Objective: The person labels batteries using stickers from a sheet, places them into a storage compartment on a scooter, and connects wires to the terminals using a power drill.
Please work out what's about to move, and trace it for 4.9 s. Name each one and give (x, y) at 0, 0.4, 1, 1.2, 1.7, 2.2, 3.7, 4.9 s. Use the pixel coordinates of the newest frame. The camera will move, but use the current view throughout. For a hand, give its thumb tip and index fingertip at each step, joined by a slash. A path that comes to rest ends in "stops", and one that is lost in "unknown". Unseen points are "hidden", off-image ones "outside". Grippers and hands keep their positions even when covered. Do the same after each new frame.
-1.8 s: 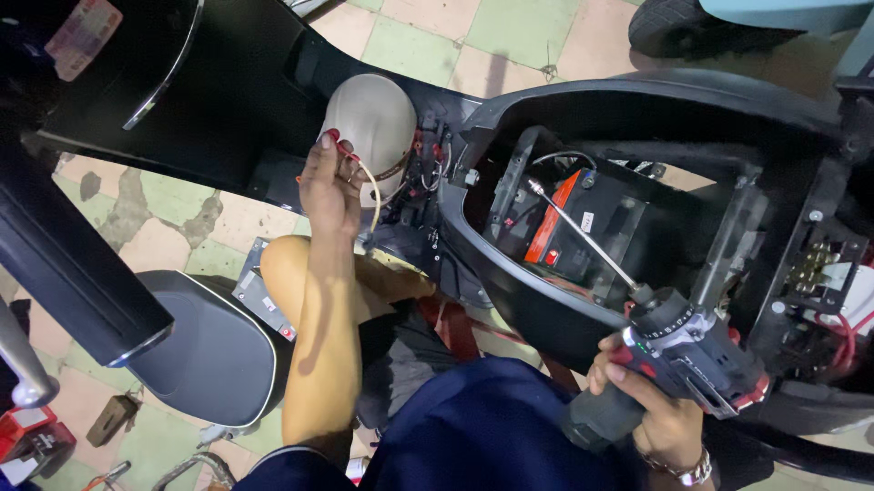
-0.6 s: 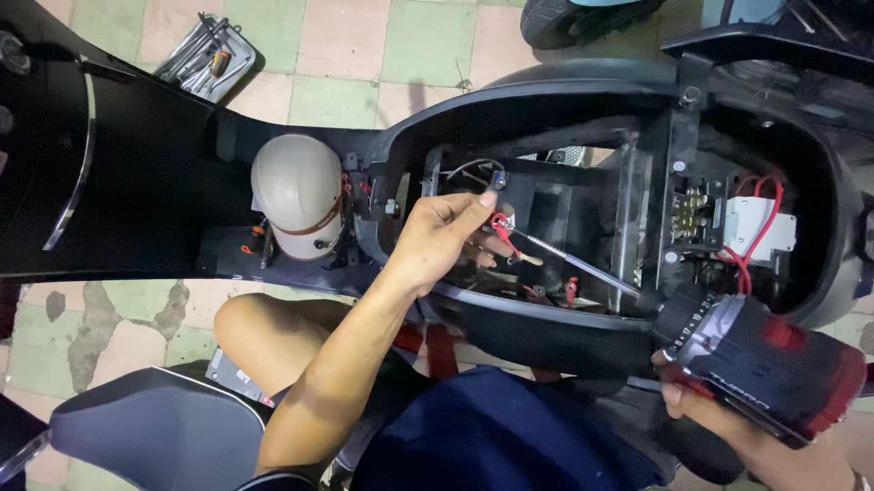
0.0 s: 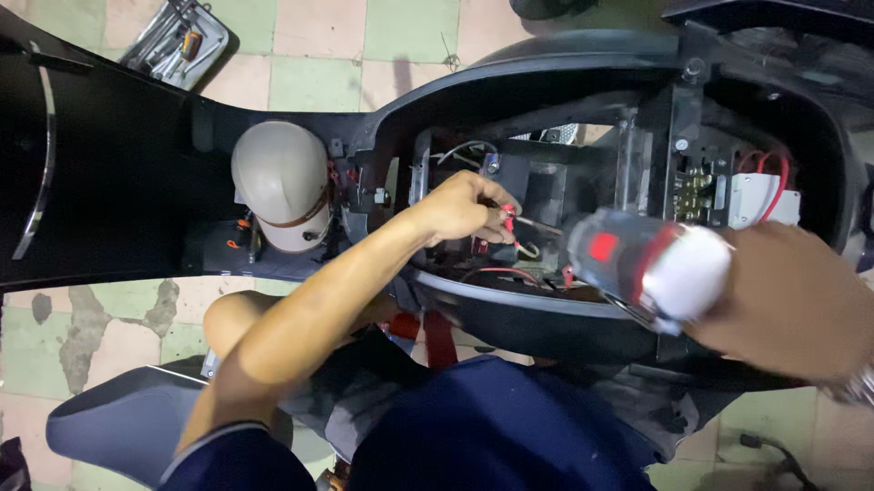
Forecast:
gray and red cordless drill: (642, 266) (535, 214) (524, 221) (518, 225) (513, 240) (515, 241) (593, 236) (587, 244)
short jumper wire with red end: (518, 243) (507, 275) (498, 268) (495, 268) hidden hidden (491, 267) (493, 274)
left hand: (504, 214)/(517, 210) (483, 245)/(488, 244) (477, 240)/(474, 239) (472, 253)/(482, 241) (477, 248)/(486, 237) (476, 249)/(488, 244) (477, 247)/(479, 230) (499, 175)/(493, 174)
right hand: (689, 322)/(698, 278) (572, 252)/(609, 241) (564, 255)/(592, 246) (561, 255)/(579, 243) (551, 269)/(570, 248) (555, 261)/(567, 245) (645, 239)/(623, 206) (646, 243)/(635, 226)

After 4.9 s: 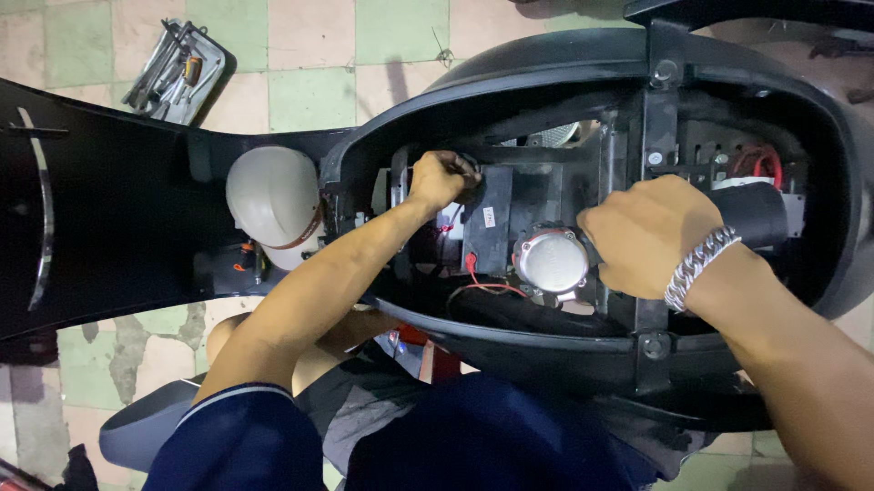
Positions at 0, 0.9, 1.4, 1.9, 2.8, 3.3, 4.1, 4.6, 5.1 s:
gray and red cordless drill: (553, 262) (555, 271) (547, 261) (549, 264) (268, 179) (269, 187) (291, 180) (288, 177) (288, 173)
left hand: (478, 178)/(472, 177) (474, 175)/(469, 184) (474, 174)/(467, 187) (473, 195)/(462, 201) (344, 207)/(337, 192) (343, 214)/(339, 202) (360, 214)/(355, 204) (355, 209)/(353, 200) (353, 214)/(337, 198)
right hand: (612, 259)/(602, 239) (611, 265)/(592, 237) (606, 256)/(598, 239) (606, 281)/(583, 237) (464, 210)/(541, 182) (467, 228)/(522, 188) (458, 227)/(497, 195) (450, 244)/(460, 219) (462, 240)/(477, 223)

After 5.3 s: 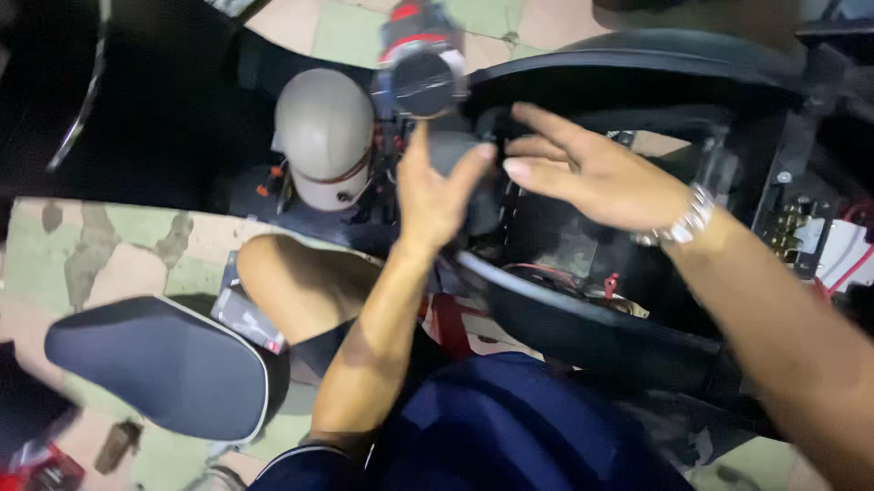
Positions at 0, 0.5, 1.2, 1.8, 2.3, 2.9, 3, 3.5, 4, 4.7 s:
gray and red cordless drill: (423, 79) (399, 262) (379, 299) (390, 350) (754, 108) (728, 152) (728, 143) (754, 154) (735, 154) (717, 167)
orange and black battery: hidden (278, 442) (348, 348) outside (617, 262) (586, 188) (572, 184) (544, 194) (562, 203) (549, 201)
left hand: (488, 151)/(459, 116) (359, 406)/(323, 376) (357, 355)/(329, 376) outside (578, 340)/(495, 198) (589, 205)/(538, 149) (577, 199)/(525, 152) (564, 215)/(515, 177) (571, 219)/(537, 174) (533, 228)/(531, 238)
right hand: (530, 174)/(526, 118) (323, 385)/(316, 363) (311, 390)/(316, 386) (359, 434)/(345, 428) (769, 216)/(731, 207) (776, 170)/(766, 141) (770, 166)/(751, 141) (766, 170)/(753, 157) (736, 172)/(725, 163) (753, 187)/(755, 163)

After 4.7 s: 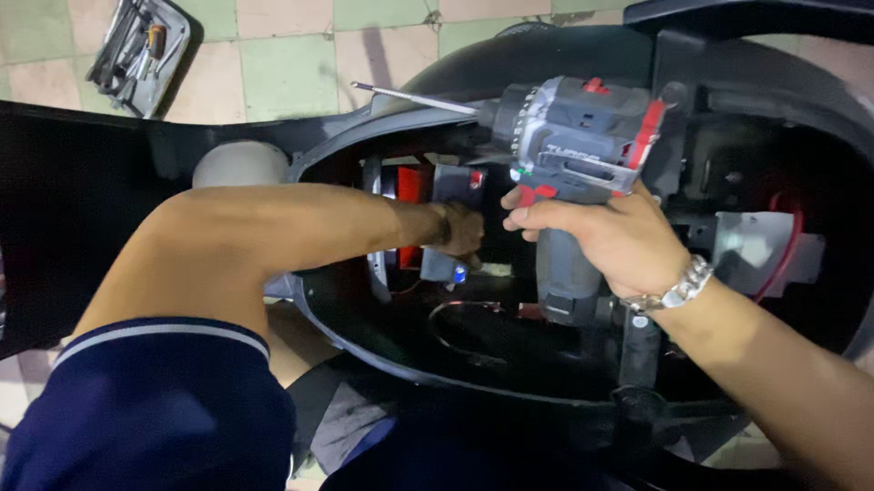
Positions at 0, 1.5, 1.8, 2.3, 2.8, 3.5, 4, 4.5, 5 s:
gray and red cordless drill: (580, 147) (224, 385) (251, 250) (288, 224) (303, 232) (324, 243) stops
orange and black battery: (453, 222) (436, 243) stops
orange and black battery: hidden hidden hidden hidden (369, 359) (369, 359) (381, 355) (393, 361) (328, 432)
red plastic stool: (449, 388) (449, 388) (449, 388) (445, 365) (451, 378) (491, 421) stops
left hand: (454, 249)/(459, 255) (316, 387)/(271, 352) (323, 256)/(279, 253) (314, 241)/(304, 246) (365, 307)/(355, 308) (378, 364)/(388, 369) (334, 374)/(348, 367) (401, 372)/(417, 364) (343, 428)/(368, 421)
right hand: (519, 223)/(519, 196) (298, 380)/(302, 350) (352, 386)/(350, 364) (409, 372)/(413, 347) (397, 356)/(419, 354) (415, 343)/(415, 316) (404, 333)/(419, 316) (404, 339)/(415, 342) (391, 361)/(414, 334)

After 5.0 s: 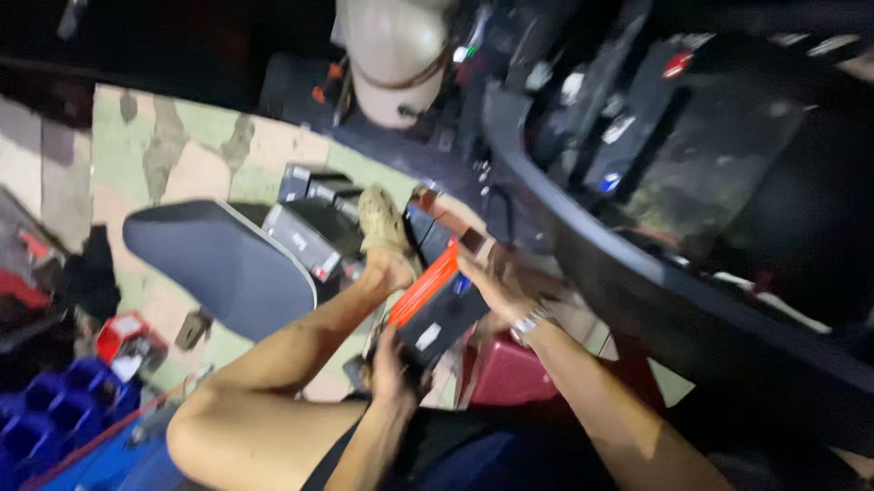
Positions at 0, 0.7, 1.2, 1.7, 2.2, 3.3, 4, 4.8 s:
orange and black battery: (434, 314) hidden outside (852, 125) (781, 150) (825, 86) outside (766, 102)
left hand: (392, 325)/(419, 331) (431, 380)/(437, 281) (825, 29)/(756, 115) (736, 59)/(703, 118) (692, 96)/(661, 133) (725, 153)/(779, 98) outside/(779, 88) (749, 89)/(752, 92)
right hand: (466, 278)/(496, 262) outside outside outside/(853, 122) (836, 115)/(802, 151) outside outside outside

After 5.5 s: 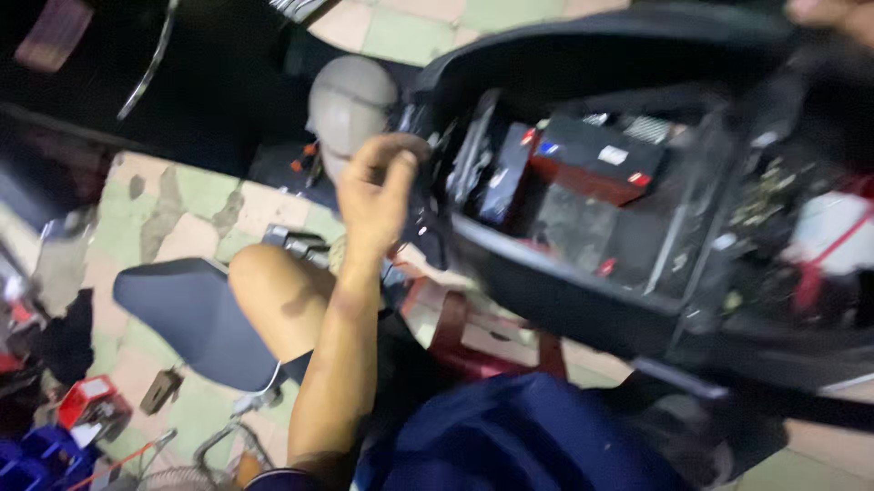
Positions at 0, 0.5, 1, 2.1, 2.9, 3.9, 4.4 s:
orange and black battery: hidden (384, 272) (382, 289) (392, 282) (353, 310) (632, 214) (601, 213)
left hand: (406, 159)/(413, 146) (380, 259)/(373, 260) (398, 306)/(367, 320) (408, 293)/(377, 275) (338, 349)/(309, 268) (581, 248)/(630, 179) (585, 241)/(610, 190)

